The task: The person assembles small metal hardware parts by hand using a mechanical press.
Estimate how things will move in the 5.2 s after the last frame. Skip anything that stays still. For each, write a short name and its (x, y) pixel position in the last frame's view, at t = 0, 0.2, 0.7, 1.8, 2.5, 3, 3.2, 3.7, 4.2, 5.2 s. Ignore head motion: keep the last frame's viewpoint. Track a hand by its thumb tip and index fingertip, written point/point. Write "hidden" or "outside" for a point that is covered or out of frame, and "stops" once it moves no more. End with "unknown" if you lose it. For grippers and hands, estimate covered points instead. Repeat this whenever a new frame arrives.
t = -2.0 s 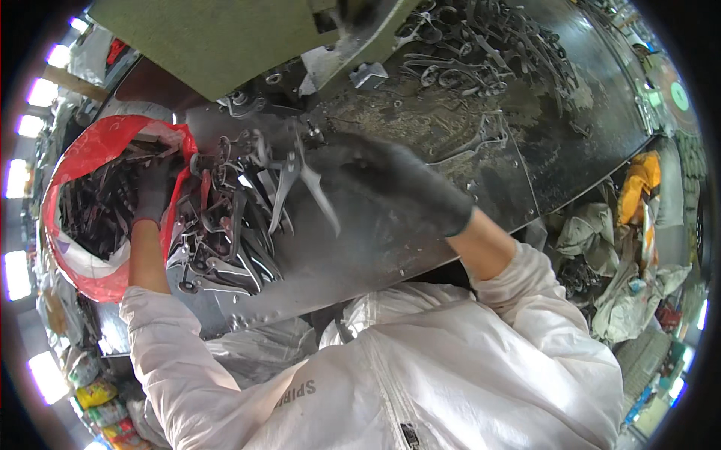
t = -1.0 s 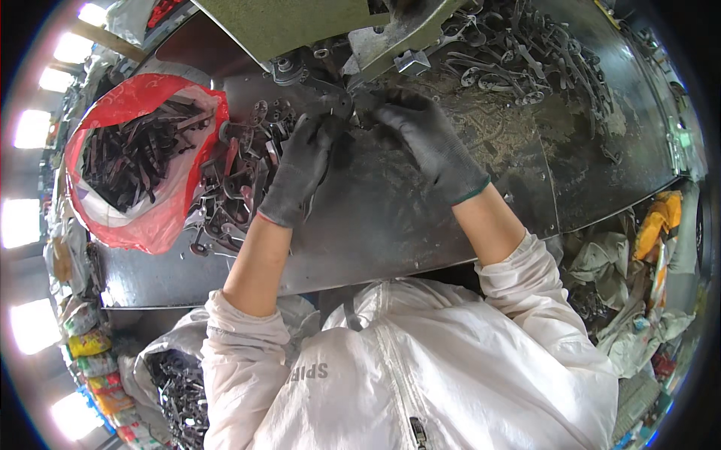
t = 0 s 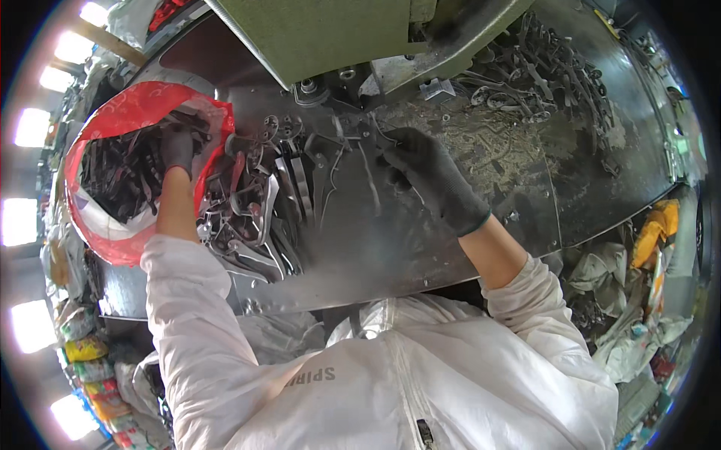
metal lever handle: (368, 166) (371, 168) hidden hidden (303, 194) (303, 194) (303, 194) (303, 194) (303, 194) hidden
metal lever handle: hidden hidden (350, 164) (347, 155) (350, 164) (360, 171) (371, 174) (299, 135) stops
metal plier body with jaw: hidden hidden (486, 84) (387, 122) (376, 131) (377, 140) (378, 141) (297, 104) stops
metal lever handle: hidden hidden hidden hidden hidden hidden hidden hidden (133, 177) (331, 138)
metal plier body with jaw: hidden hidden hidden hidden hidden hidden hidden hidden (498, 105) (416, 116)
left hand: (194, 124)/(195, 125) (203, 146)/(210, 142) (359, 164)/(357, 162) (348, 146)/(344, 143) (282, 130)/(277, 121) (174, 160)/(166, 142) (184, 163)/(180, 154) (182, 153)/(180, 144) (176, 154)/(170, 146) (333, 145)/(334, 150)
right hand: (384, 147)/(381, 141) (391, 151)/(387, 146) (483, 87)/(490, 89) (401, 124)/(394, 117) (389, 147)/(384, 136) (388, 152)/(383, 147) (392, 152)/(387, 147) (499, 108)/(494, 93) (509, 119)/(516, 106) (416, 117)/(410, 115)

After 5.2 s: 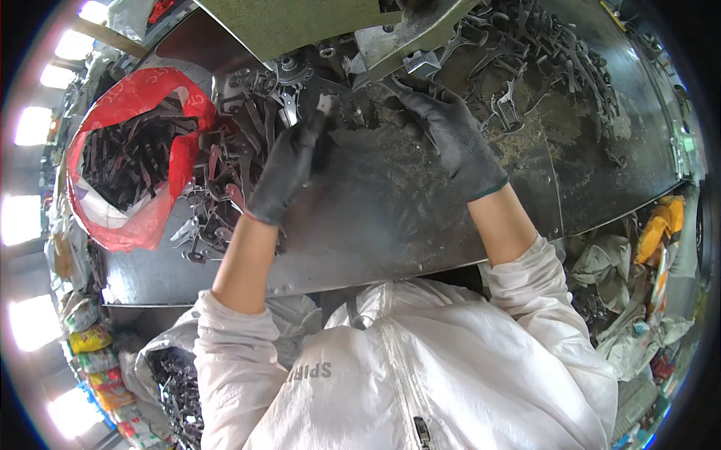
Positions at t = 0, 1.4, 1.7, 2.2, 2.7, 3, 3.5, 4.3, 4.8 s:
metal lever handle: (320, 118) (345, 146) (336, 146) (309, 179) (283, 214) stops
metal plier body with jaw: (403, 92) (377, 113) (362, 114) (312, 184) stops
metal lever handle: hidden hidden (164, 122) (317, 142) (328, 124) (326, 113) (328, 106) (329, 138) (357, 156)
metal plier body with jaw: hidden hidden hidden (502, 73) (375, 102) (360, 94) (354, 96) (350, 106) (360, 114)
left hand: (319, 124)/(322, 130) (184, 142)/(174, 129) (177, 144)/(167, 134) (327, 150)/(318, 152) (330, 127)/(333, 121) (328, 109)/(334, 109) (343, 104)/(349, 92) (156, 152)/(152, 141) (181, 133)/(173, 121)
right hand: (402, 92)/(397, 91) (387, 127)/(384, 122) (364, 132)/(361, 121) (508, 88)/(494, 73) (381, 99)/(374, 94) (367, 105)/(361, 95) (362, 111)/(355, 95) (369, 117)/(364, 108) (375, 127)/(371, 119)

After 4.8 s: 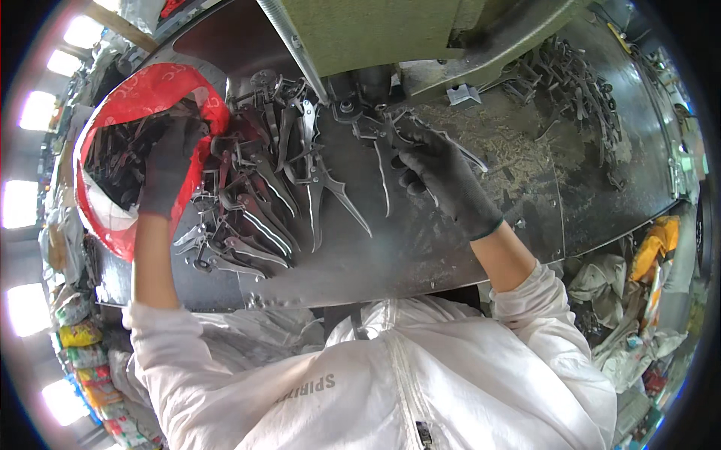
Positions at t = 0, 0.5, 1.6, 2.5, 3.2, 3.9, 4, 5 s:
metal lever handle: (383, 174) hidden (345, 222) stops
metal plier body with jaw: (392, 135) hidden (337, 194) stops
metal lever handle: (186, 133) (341, 157) (360, 166) (358, 165) (389, 174) stops
metal plier body with jaw: (434, 133) (414, 120) (389, 126) (387, 141) (390, 149) stops
metal lever handle: hidden hidden hidden (191, 137) (354, 142) (363, 137) (367, 136) (366, 161)
metal plier body with jaw: hidden hidden hidden hidden (441, 112) (408, 121) (407, 123) (391, 135)
left hand: (199, 134)/(190, 120) (357, 169)/(351, 149) (187, 124)/(184, 115) (188, 113)/(188, 101) (348, 140)/(359, 147) (357, 138)/(357, 134) (366, 137)/(366, 131) (156, 162)/(147, 156)
right hand: (407, 149)/(401, 140) (421, 146)/(418, 120) (401, 135)/(395, 133) (411, 134)/(408, 123) (442, 115)/(435, 109) (414, 126)/(407, 120) (406, 130)/(399, 122) (403, 144)/(397, 132)

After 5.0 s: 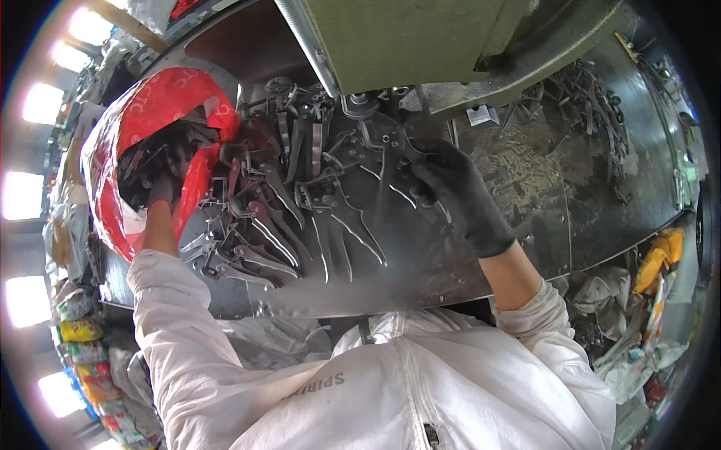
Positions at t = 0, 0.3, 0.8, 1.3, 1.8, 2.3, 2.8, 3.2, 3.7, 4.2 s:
metal lever handle: (385, 178) (400, 187) (380, 202) stops
metal plier body with jaw: (410, 152) (416, 154) (377, 170) (377, 170) (377, 170) (377, 170) (377, 170) (377, 170) (377, 170) hidden
metal lever handle: hidden hidden (220, 125) (380, 158) (390, 138) (407, 169) (403, 180) (397, 185) (400, 186) (366, 175)
metal plier body with jaw: hidden hidden (534, 111) (436, 131) (420, 135) (420, 145) (414, 140) (415, 149) (413, 156) (404, 151)
left hand: (180, 162)/(171, 155) (194, 162)/(188, 154) (232, 138)/(242, 138) (389, 158)/(393, 158) (395, 156)/(400, 141) (382, 157)/(375, 151) (213, 132)/(209, 128) (225, 129)/(227, 129) (221, 125)/(216, 117) (291, 189)/(290, 168)
right hand: (422, 160)/(417, 148) (424, 169)/(420, 157) (519, 115)/(527, 89) (448, 136)/(441, 131) (421, 150)/(419, 138) (421, 158)/(415, 147) (421, 152)/(415, 147) (423, 163)/(419, 151) (417, 162)/(414, 162) (409, 166)/(406, 156)

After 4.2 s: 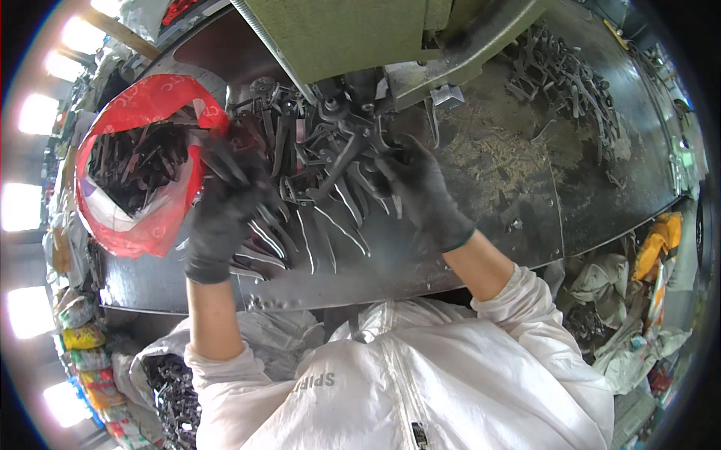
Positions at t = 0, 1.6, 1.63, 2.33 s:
metal lever handle: (340, 166) (301, 228) stops
metal plier body with jaw: (377, 141) (318, 209) stops
metal lever handle: (222, 163) (368, 166) (368, 167) (376, 175)
left hand: (264, 184)/(263, 164) (257, 123)/(250, 123) (227, 122)/(223, 123) (191, 133)/(178, 134)
right hand: (382, 154)/(380, 145) (398, 146)/(392, 133) (395, 146)/(387, 133) (395, 158)/(390, 145)

